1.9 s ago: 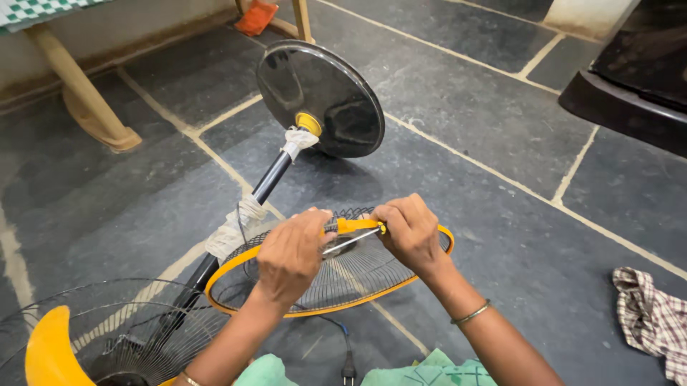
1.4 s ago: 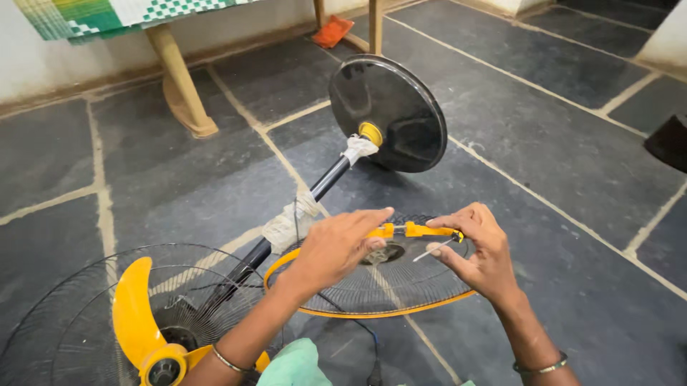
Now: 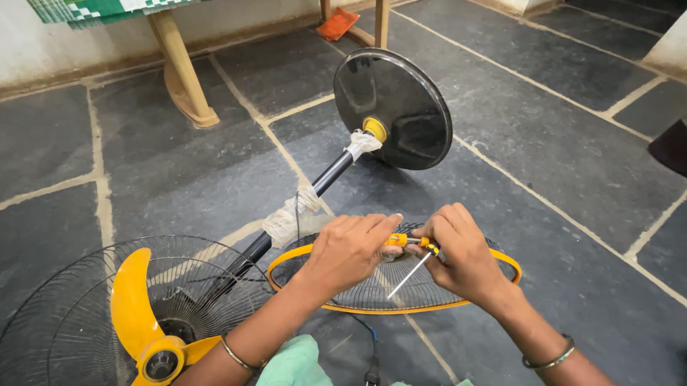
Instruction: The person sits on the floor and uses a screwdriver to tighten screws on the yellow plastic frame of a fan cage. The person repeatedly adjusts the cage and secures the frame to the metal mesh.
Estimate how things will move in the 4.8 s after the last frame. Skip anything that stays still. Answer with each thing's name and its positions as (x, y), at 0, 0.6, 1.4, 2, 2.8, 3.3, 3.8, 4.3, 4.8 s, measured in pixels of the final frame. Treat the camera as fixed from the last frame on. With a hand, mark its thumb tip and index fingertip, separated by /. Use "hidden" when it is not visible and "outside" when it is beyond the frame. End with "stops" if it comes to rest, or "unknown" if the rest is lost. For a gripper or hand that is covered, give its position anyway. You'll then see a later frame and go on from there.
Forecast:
yellow and black screwdriver: (428, 254) (431, 251) (431, 263) (427, 260) (439, 270) (437, 239) (410, 229) (408, 225) (406, 212)
left hand: (399, 252)/(396, 216) (399, 248)/(401, 218) (396, 246)/(399, 229) (396, 244)/(391, 228) (378, 202)/(385, 182) (382, 195)/(392, 194) (370, 186)/(375, 187) stops
right hand: (413, 248)/(425, 237) (414, 244)/(424, 232) (415, 248)/(426, 235) (411, 244)/(420, 231) (434, 282)/(430, 245) (432, 249)/(434, 225) (405, 236)/(413, 226) (405, 225)/(409, 227) (410, 230)/(413, 217)

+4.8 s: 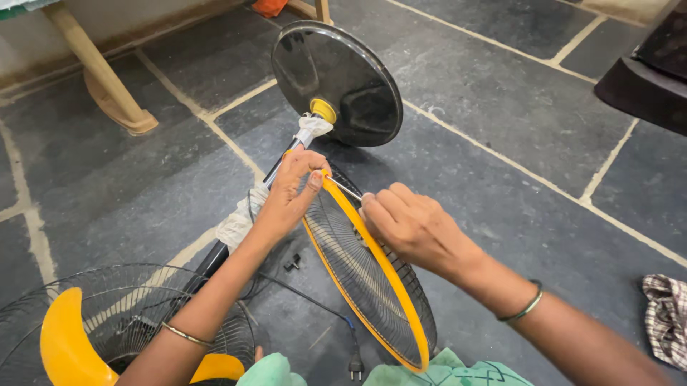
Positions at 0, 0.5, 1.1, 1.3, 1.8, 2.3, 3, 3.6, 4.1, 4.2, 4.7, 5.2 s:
round wire fan grille with yellow rim: (365, 268) (362, 250) (359, 249) (360, 248) (359, 245) (358, 236) (337, 231) (337, 233) (339, 237) (340, 238) (361, 240) (365, 254)
yellow and black screwdriver: (360, 199) (374, 185) (379, 187) (380, 180) (388, 180) (395, 178) (394, 178) (382, 180) (376, 182) (377, 176) (447, 180) (442, 188)
left hand: (321, 176)/(326, 175) (326, 171)/(327, 170) (329, 170)/(331, 165) (335, 170)/(336, 165) (337, 168)/(339, 165) (341, 178)/(341, 165) (322, 183)/(322, 167) (328, 191)/(323, 175) (329, 195)/(328, 181) (332, 197)/(328, 178) (297, 183)/(287, 160) (309, 214)/(296, 193)
right hand: (367, 218)/(368, 204) (380, 180)/(387, 191) (371, 195)/(380, 184) (385, 188)/(391, 185) (384, 190)/(386, 178) (401, 178)/(399, 167) (384, 186)/(383, 171) (386, 189)/(385, 177) (377, 200)/(384, 185) (380, 196)/(387, 185) (432, 202)/(446, 196) (426, 204)/(436, 199)

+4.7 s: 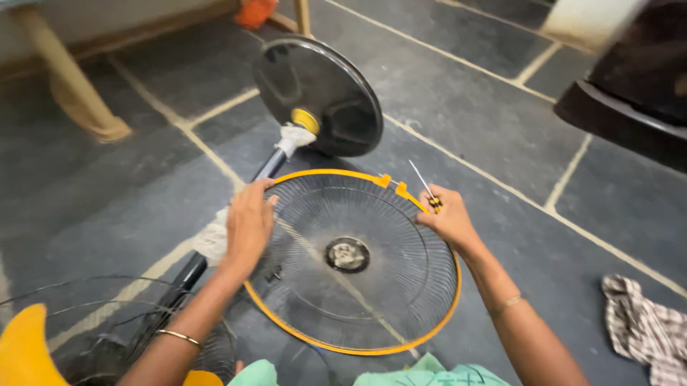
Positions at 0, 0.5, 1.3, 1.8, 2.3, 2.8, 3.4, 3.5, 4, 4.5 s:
round wire fan grille with yellow rim: (348, 258) (348, 270) (341, 279) (338, 282) (339, 288) stops
yellow and black screwdriver: (432, 196) (423, 202) (413, 217) (401, 208) (395, 209) (388, 206) (386, 203) (387, 204) (399, 205) (395, 206)
left hand: (281, 200)/(270, 177) (291, 230)/(277, 208) (399, 235)/(384, 212) (402, 251)/(395, 225) stops
right hand: (418, 218)/(431, 213) (408, 218)/(418, 213) (412, 220)/(410, 227) (392, 210)/(398, 220) (387, 205)/(394, 219) (377, 209)/(388, 218) (380, 217)/(386, 212) (379, 218)/(387, 212) (388, 211)/(394, 218) (391, 209)/(391, 210)

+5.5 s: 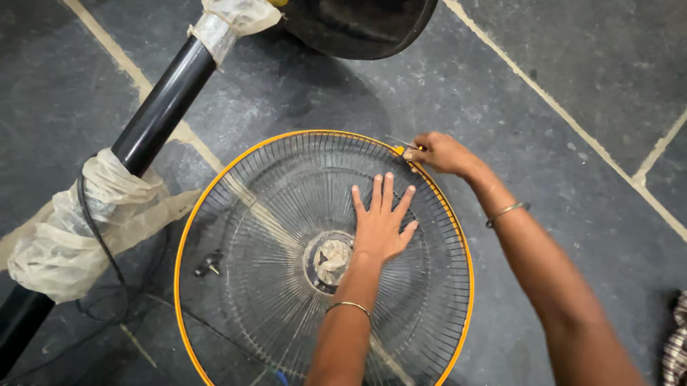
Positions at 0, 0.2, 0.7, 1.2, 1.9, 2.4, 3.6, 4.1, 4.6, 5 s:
round wire fan grille with yellow rim: (325, 264) (323, 261) (320, 261) (319, 263) (315, 248) (314, 251) (322, 263) (321, 257) stops
yellow and black screwdriver: (416, 147) (416, 153) (437, 169) (433, 167) (478, 263) (473, 276) (485, 244) (451, 174) stops
left hand: (414, 224)/(409, 187) (414, 224)/(409, 187) (413, 223)/(408, 187) (415, 223)/(410, 184) (421, 254)/(434, 224) (420, 252)/(433, 224) (417, 249)/(427, 219) (419, 251)/(431, 222) stops
right hand: (403, 156)/(411, 155) (407, 156)/(407, 164) (424, 180)/(425, 182) (421, 175)/(426, 177) (466, 263)/(459, 267) (472, 282)/(460, 287) (479, 243)/(470, 249) (431, 178)/(432, 180) (432, 186)/(440, 181) (433, 189)/(447, 175)

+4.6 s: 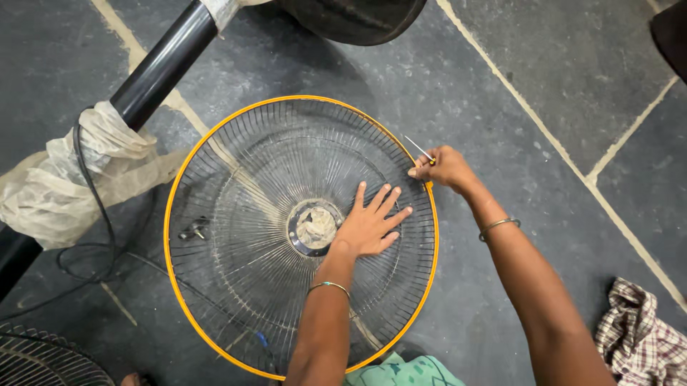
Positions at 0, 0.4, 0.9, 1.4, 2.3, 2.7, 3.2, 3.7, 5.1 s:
round wire fan grille with yellow rim: (305, 234) (305, 232) (305, 237) (304, 234) (310, 233) (310, 229) (316, 227) (321, 219) (326, 360)
yellow and black screwdriver: (430, 160) (428, 158) (428, 159) (420, 152) (393, 122) (477, 220) (448, 259) (435, 264) (549, 323)
left hand: (396, 235)/(408, 209) (396, 236)/(409, 209) (397, 233)/(408, 206) (397, 233)/(408, 205) (399, 234)/(413, 206) (401, 228)/(413, 202) (402, 244)/(404, 217) (419, 283)/(399, 257) (350, 370)/(346, 356)
right hand: (411, 173)/(419, 168) (413, 175)/(426, 163) (413, 162)/(415, 166) (400, 147)/(406, 150) (377, 127)/(381, 120) (457, 212)/(459, 205) (433, 249)/(428, 252) (440, 241)/(425, 250) (528, 317)/(513, 313)

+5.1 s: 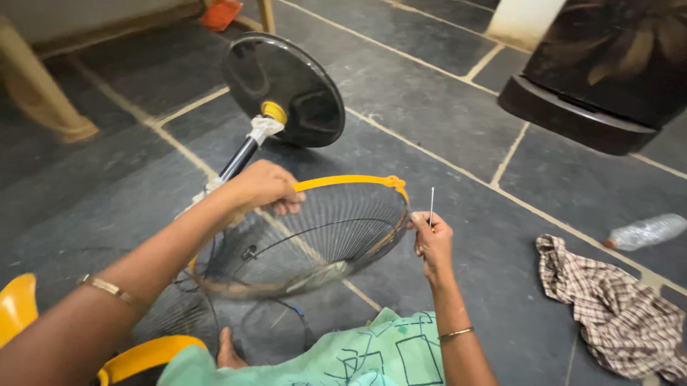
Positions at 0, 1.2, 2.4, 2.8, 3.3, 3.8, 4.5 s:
round wire fan grille with yellow rim: (303, 238) (290, 234) (351, 235) (343, 228) (342, 224) (336, 224) (344, 230)
yellow and black screwdriver: (432, 218) (409, 200) (398, 200) (377, 163) (409, 160) (404, 157) (362, 202)
left hand: (298, 197)/(300, 202) (312, 173)/(306, 172) (359, 172)/(347, 148) (260, 167)/(241, 133) (288, 185)/(285, 160) (306, 194)/(303, 173) (296, 214)/(301, 194)
right hand: (418, 217)/(414, 221) (389, 196)/(388, 193) (373, 212)/(379, 173) (361, 185)/(350, 153) (402, 180)/(378, 158) (411, 163)/(390, 158) (357, 189)/(373, 185)

